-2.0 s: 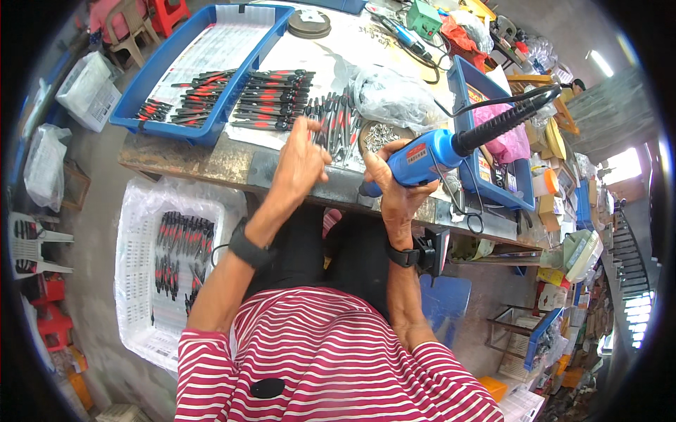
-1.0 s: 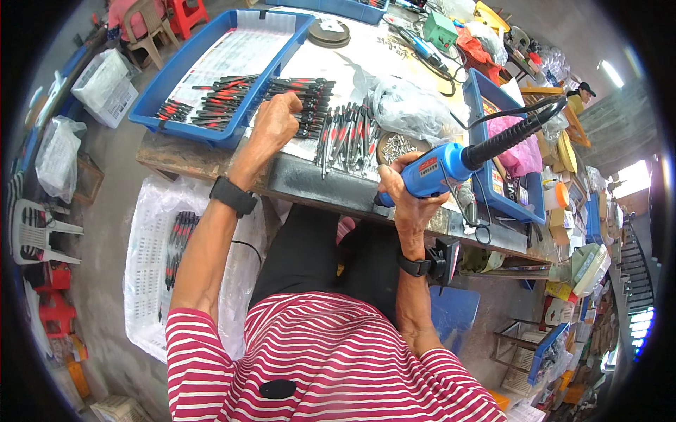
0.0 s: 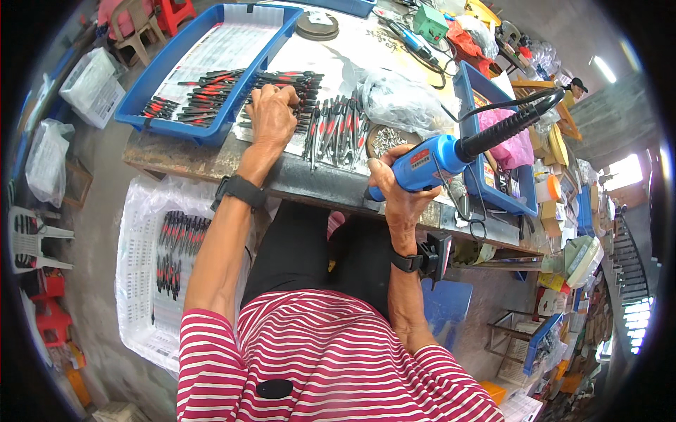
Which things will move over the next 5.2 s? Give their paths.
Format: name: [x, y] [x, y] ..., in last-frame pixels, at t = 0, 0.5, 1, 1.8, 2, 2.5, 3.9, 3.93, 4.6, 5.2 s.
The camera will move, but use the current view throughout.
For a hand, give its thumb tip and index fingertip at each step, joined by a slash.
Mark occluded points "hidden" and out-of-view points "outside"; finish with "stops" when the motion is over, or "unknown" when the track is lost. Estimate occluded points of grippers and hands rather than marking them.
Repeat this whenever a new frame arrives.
blue electric rotary tool: [428, 164] [429, 161] [433, 161] [447, 159] [453, 156] [445, 153] [441, 152] [440, 152] [440, 158] [446, 149]
black and red hand tool: [264, 123] [273, 110] [343, 226] [346, 226] [345, 226] [343, 225] [342, 224] [342, 224] [340, 219] [342, 217]
left hand: [285, 107]/[292, 103] [290, 97]/[285, 91] [354, 199]/[356, 201] [351, 204]/[347, 189] stops
right hand: [372, 162]/[390, 150] [374, 157]/[390, 151] [378, 157]/[393, 150] [387, 155]/[399, 146] [385, 151]/[397, 145] [378, 150]/[391, 144] [372, 156]/[383, 144] [371, 157]/[382, 144] [366, 169]/[378, 157] [382, 154]/[370, 150]

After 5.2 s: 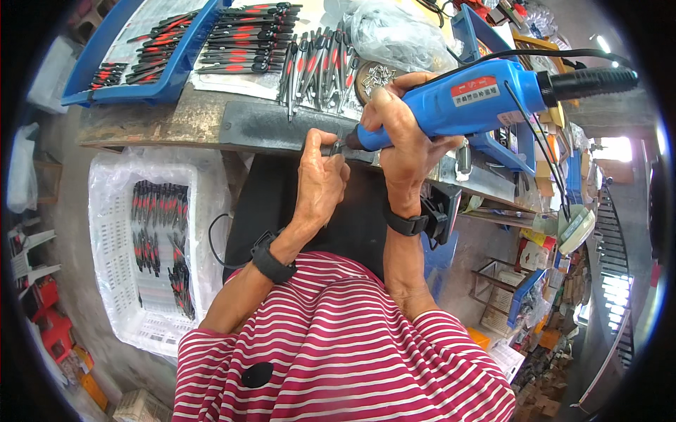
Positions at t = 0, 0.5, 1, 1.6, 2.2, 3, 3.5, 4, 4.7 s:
blue electric rotary tool: [470, 99] [442, 82] [458, 99] [465, 102] [465, 100] [462, 93] [453, 95] [430, 92] [464, 122]
black and red hand tool: [332, 177] [331, 179] [332, 179] [330, 178] [331, 179] [330, 178] [332, 155] [333, 151] [315, 160]
left hand: [343, 153]/[336, 143] [342, 153]/[336, 143] [341, 154]/[333, 141] [341, 153]/[334, 142] [340, 154]/[334, 141] [343, 151]/[334, 141] [340, 160]/[331, 142] [340, 157]/[332, 141] [329, 140]/[320, 118]
right hand: [384, 98]/[369, 92] [357, 90]/[372, 84] [366, 95]/[388, 86] [373, 90]/[393, 82] [373, 92]/[389, 81] [373, 86]/[384, 77] [357, 95]/[366, 92] [342, 103]/[359, 95] [388, 105]/[416, 91]

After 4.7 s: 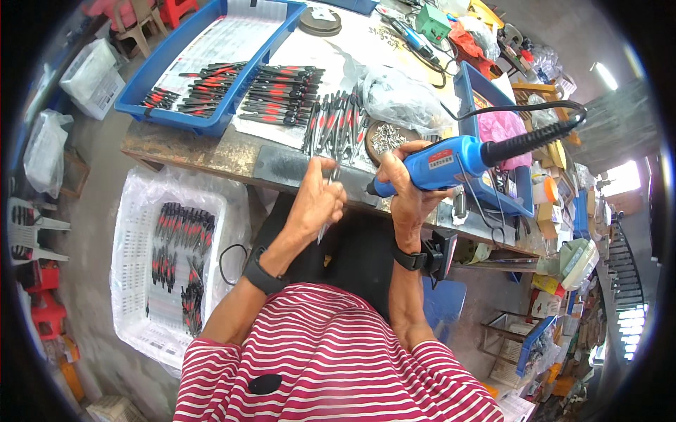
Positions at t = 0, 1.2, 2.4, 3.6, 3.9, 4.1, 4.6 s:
blue electric rotary tool: [441, 164] [424, 162] [425, 164] [452, 158] [452, 157] [454, 157] [449, 154]
black and red hand tool: [268, 119] [267, 118] [312, 122] [344, 220] stops
left hand: [341, 184]/[335, 167] [283, 119]/[291, 109] [316, 125]/[322, 110] [357, 202]/[350, 189] stops
right hand: [382, 154]/[404, 143] [370, 156]/[387, 148] [371, 157]/[389, 148] [392, 151]/[401, 139] [389, 150]/[400, 138] [389, 150]/[404, 135] [380, 152]/[396, 142]

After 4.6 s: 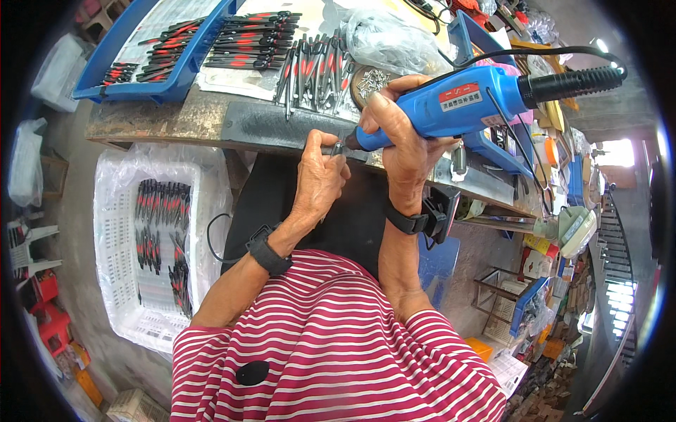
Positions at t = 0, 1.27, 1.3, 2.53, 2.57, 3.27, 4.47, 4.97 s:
blue electric rotary tool: [458, 102] [435, 95] [436, 96] [438, 92] [438, 92] [416, 83] [433, 112] [424, 106]
black and red hand tool: [330, 180] [330, 179] [330, 178] [331, 179] [331, 179] [334, 156] [307, 135] [309, 64]
left hand: [344, 157]/[335, 144] [342, 155]/[336, 146] [342, 156]/[336, 145] [342, 156]/[336, 144] [342, 156]/[336, 144] [340, 159]/[330, 144] [303, 126]/[306, 96] [308, 52]/[301, 47]
right hand: [371, 97]/[391, 85] [355, 98]/[373, 89] [355, 97]/[372, 89] [356, 95]/[370, 82] [356, 95]/[369, 83] [335, 93]/[348, 91] [364, 105]/[387, 93] [355, 105]/[375, 92]

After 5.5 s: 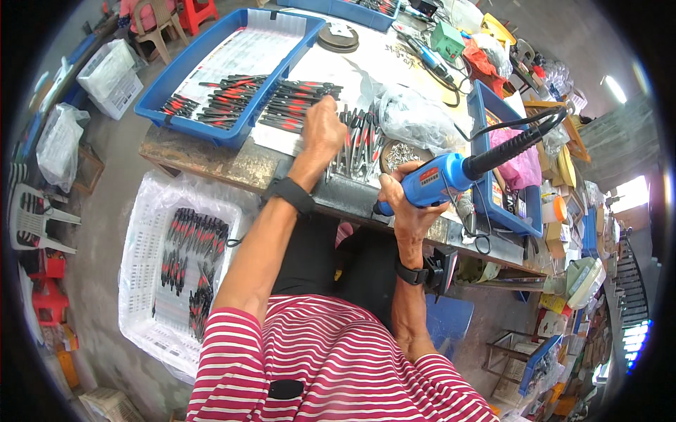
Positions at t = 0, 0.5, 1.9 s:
blue electric rotary tool: [435, 180] [433, 185] [458, 185]
black and red hand tool: [286, 124] [289, 123] [350, 239]
left hand: [330, 116]/[334, 110] [313, 117]/[321, 105] [367, 211]/[365, 211]
right hand: [382, 176]/[399, 169] [380, 179]/[398, 168] [402, 176]/[420, 165]

